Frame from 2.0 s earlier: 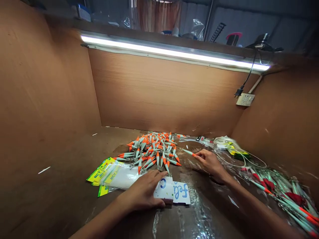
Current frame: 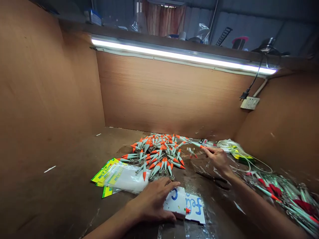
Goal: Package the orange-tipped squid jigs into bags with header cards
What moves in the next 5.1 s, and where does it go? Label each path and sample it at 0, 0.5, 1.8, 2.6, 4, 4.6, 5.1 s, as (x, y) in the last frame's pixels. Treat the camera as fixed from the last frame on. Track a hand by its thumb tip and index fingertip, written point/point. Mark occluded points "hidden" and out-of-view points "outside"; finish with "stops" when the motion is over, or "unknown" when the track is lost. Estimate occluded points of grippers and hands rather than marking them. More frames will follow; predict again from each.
white cardboard sleeve with blue lettering: (181, 204) (182, 202) (183, 191) (184, 194) (182, 195) stops
orange-tipped squid jig: (187, 210) (188, 209) (190, 198) stops
orange-tipped squid jig: (197, 145) (199, 154) (190, 192) (190, 195) hidden (190, 194) (189, 194)
orange-tipped squid jig: (192, 153) (198, 166) (198, 166) (199, 161) (189, 205) stops
orange-tipped squid jig: hidden hidden (226, 160) (226, 160) (226, 160) (227, 153) (227, 149)
left hand: (177, 227)/(181, 184) (175, 222)/(180, 183) (175, 209)/(178, 175) (176, 213)/(180, 174) (179, 216)/(176, 191) (176, 210)/(177, 189) (174, 211)/(180, 188)
right hand: (205, 148)/(203, 147) (206, 157)/(203, 165) (195, 193)/(190, 188) (202, 166)/(202, 163) (187, 195)/(186, 198) (218, 155)/(219, 153) (219, 150)/(220, 152)

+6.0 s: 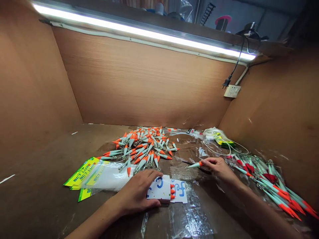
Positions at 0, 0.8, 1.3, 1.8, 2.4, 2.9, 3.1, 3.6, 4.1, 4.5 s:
white cardboard sleeve with blue lettering: (165, 189) (167, 190) (167, 191) (168, 192) (170, 189) (173, 189) (169, 187) (170, 193) (163, 196) (180, 192)
clear bag with yellow header card: (104, 175) (104, 175) (104, 175) (104, 175) (104, 175) (104, 175) (104, 175) (104, 175) (105, 175) (88, 184)
orange-tipped squid jig: (172, 191) (175, 196) (174, 196) (175, 197) (178, 194) (181, 196) (177, 194) (178, 200) hidden hidden
orange-tipped squid jig: (172, 186) (175, 191) (174, 190) (174, 191) (177, 188) (180, 190) (177, 189) (177, 193) hidden hidden
orange-tipped squid jig: (172, 197) (175, 202) (174, 201) (175, 202) (178, 200) (180, 201) (177, 199) (178, 205) hidden hidden
orange-tipped squid jig: (196, 165) (183, 174) (172, 182) (172, 183) (179, 183) (181, 185) hidden hidden hidden hidden
orange-tipped squid jig: (174, 145) (174, 145) (174, 145) (183, 144) (190, 169) (181, 178) hidden hidden hidden hidden
left hand: (158, 206)/(163, 179) (161, 212)/(166, 178) (159, 214)/(165, 177) (157, 212)/(165, 177) (160, 206)/(166, 175) (161, 208)/(167, 177) (160, 206)/(165, 176) (162, 216)/(165, 188) (106, 189)/(111, 189) (94, 193)/(96, 195)
right hand: (201, 162)/(199, 167) (173, 185)/(174, 186) (179, 143)/(173, 142) (185, 147)/(179, 147) (195, 175)/(194, 173) (184, 180)/(181, 181) (178, 182)/(176, 181) (177, 181)/(175, 182) (179, 208)/(158, 184) (191, 201)/(185, 207)

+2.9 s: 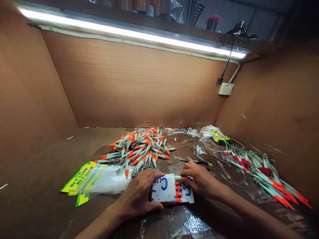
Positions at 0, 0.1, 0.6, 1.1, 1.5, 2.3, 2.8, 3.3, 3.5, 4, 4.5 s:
white cardboard sleeve with blue lettering: (170, 189) (167, 187) (168, 193) (161, 196) (177, 191) (178, 189) (193, 191) (188, 200) (191, 199) (185, 202) (184, 202)
clear bag with yellow header card: (102, 179) (102, 179) (102, 179) (102, 179) (83, 191) (144, 219) (141, 215) (149, 213) (150, 212) (148, 215) (139, 206)
orange-tipped squid jig: (178, 195) (175, 193) (176, 199) hidden hidden hidden (187, 185) (180, 195) (185, 193) (178, 197) hidden
orange-tipped squid jig: (178, 189) (175, 188) (175, 193) hidden hidden hidden (187, 191) (181, 202) (186, 200) (178, 203) hidden
orange-tipped squid jig: (178, 200) (175, 198) (177, 204) hidden hidden hidden (187, 180) (179, 189) (183, 187) (177, 191) hidden
orange-tipped squid jig: (177, 183) hidden hidden hidden hidden hidden (187, 196) (183, 208) (187, 206) (180, 209) hidden
orange-tipped squid jig: (179, 177) hidden hidden hidden hidden hidden (186, 202) (182, 216) (186, 214) (179, 217) (175, 216)
left hand: (160, 208)/(164, 177) (159, 206)/(163, 176) (161, 216)/(163, 188) (103, 193)/(109, 193) (91, 198)/(93, 199) (156, 191)/(154, 191) (151, 185)/(151, 190) (155, 190)/(156, 188) (155, 190)/(157, 189) (157, 199)/(160, 187) (174, 220)/(171, 212)
right hand: (182, 179)/(179, 180) (176, 181)/(174, 181) (175, 180)/(173, 182) (177, 206)/(156, 184) (189, 199)/(183, 206) (177, 190)/(174, 167) (198, 203)/(192, 173) (201, 213)/(185, 182) (203, 213)/(187, 181) (196, 217)/(182, 183) (195, 218)/(183, 181)

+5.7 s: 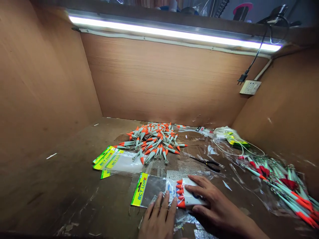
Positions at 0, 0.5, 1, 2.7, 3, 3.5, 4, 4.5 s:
white cardboard sleeve with blue lettering: (188, 193) (191, 185) (156, 131) (182, 118) (184, 119) (184, 118) (184, 168) (183, 176)
clear bag with yellow header card: (154, 191) (152, 183) hidden (171, 148) (174, 152) (170, 146) (153, 181) (146, 177)
orange-tipped squid jig: (180, 187) hidden hidden hidden hidden hidden (174, 168) (175, 175)
orange-tipped squid jig: (180, 192) hidden hidden hidden hidden hidden (177, 171) (177, 179)
orange-tipped squid jig: (180, 182) hidden hidden hidden hidden hidden (173, 163) (174, 171)
orange-tipped squid jig: (181, 197) hidden hidden hidden hidden hidden (179, 176) (179, 183)
orange-tipped squid jig: (182, 204) hidden hidden hidden hidden hidden (179, 181) (180, 188)
left hand: (178, 233)/(176, 197) (195, 206)/(192, 172) (166, 146)/(168, 135) (187, 131)/(175, 109) (180, 120)/(181, 117) (184, 126)/(175, 113) (179, 180)/(183, 159) (169, 198)/(174, 167)
right hand: (197, 209)/(187, 188) (193, 199)/(184, 174) (202, 156)/(205, 140) (183, 120)/(191, 105) (185, 118)/(188, 106) (186, 116)/(188, 108) (193, 171)/(191, 160) (191, 189)/(182, 162)

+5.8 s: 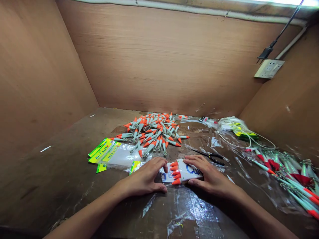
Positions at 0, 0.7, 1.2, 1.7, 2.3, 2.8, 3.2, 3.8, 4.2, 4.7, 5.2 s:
white cardboard sleeve with blue lettering: (183, 171) (182, 173) (179, 175) (185, 170) (138, 122) (153, 126) (162, 144) (179, 123) (199, 132) stops
clear bag with yellow header card: (142, 169) (142, 170) (143, 170) (146, 175) (145, 153) (163, 163) (163, 181) (157, 177) (160, 175) (170, 160) (169, 181)
orange-tipped squid jig: (176, 173) (174, 175) (171, 177) hidden hidden hidden hidden (160, 177) (162, 176) (173, 157) (173, 176)
orange-tipped squid jig: (178, 177) (175, 179) (172, 181) hidden hidden hidden hidden hidden hidden hidden hidden
orange-tipped squid jig: (177, 182) (174, 185) (172, 187) hidden hidden hidden hidden hidden hidden hidden hidden
left hand: (169, 193)/(168, 174) (168, 196)/(172, 169) (170, 194)/(174, 165) (191, 191)/(187, 163) (155, 138)/(154, 126) (162, 143)/(167, 128) (162, 148)/(176, 144) (147, 138)/(171, 136) (148, 132)/(168, 130) (170, 151)/(169, 150) (178, 167)/(171, 167)
right hand: (191, 183)/(184, 162) (189, 188)/(182, 163) (188, 190)/(179, 173) (186, 191)/(177, 173) (203, 150)/(201, 135) (203, 150)/(199, 139) (185, 137)/(180, 121) (188, 111)/(186, 104) (177, 126)/(176, 125) (181, 131)/(184, 134) (190, 152)/(192, 154)

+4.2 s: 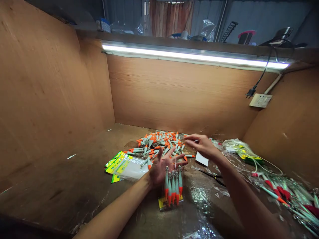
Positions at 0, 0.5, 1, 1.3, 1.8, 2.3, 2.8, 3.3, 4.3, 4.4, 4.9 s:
clear bag with yellow header card: (171, 187) (180, 173) (179, 195) (180, 192) (181, 193) (177, 197) (178, 195) (183, 193) (187, 192) (187, 192) (182, 193)
orange-tipped squid jig: (173, 188) (182, 171) (183, 191) (182, 188) hidden hidden hidden hidden hidden hidden hidden
left hand: (163, 147)/(178, 147) (180, 165)/(179, 165) (187, 181)/(180, 181) (186, 179)/(180, 180) (185, 179)/(184, 180) (183, 185)/(183, 183) (181, 183)/(180, 173) (184, 203)/(188, 186) (184, 199)/(187, 182) (184, 198)/(187, 182) (185, 193)/(181, 180)
right hand: (186, 143)/(185, 143) (189, 147)/(192, 151) (197, 168)/(199, 171) (197, 166)/(197, 167) (191, 174)/(190, 174) (196, 171)/(194, 173) (198, 177)/(195, 180) (200, 186)/(195, 184) (203, 194)/(192, 181) (202, 193)/(191, 178) (200, 191)/(196, 186)

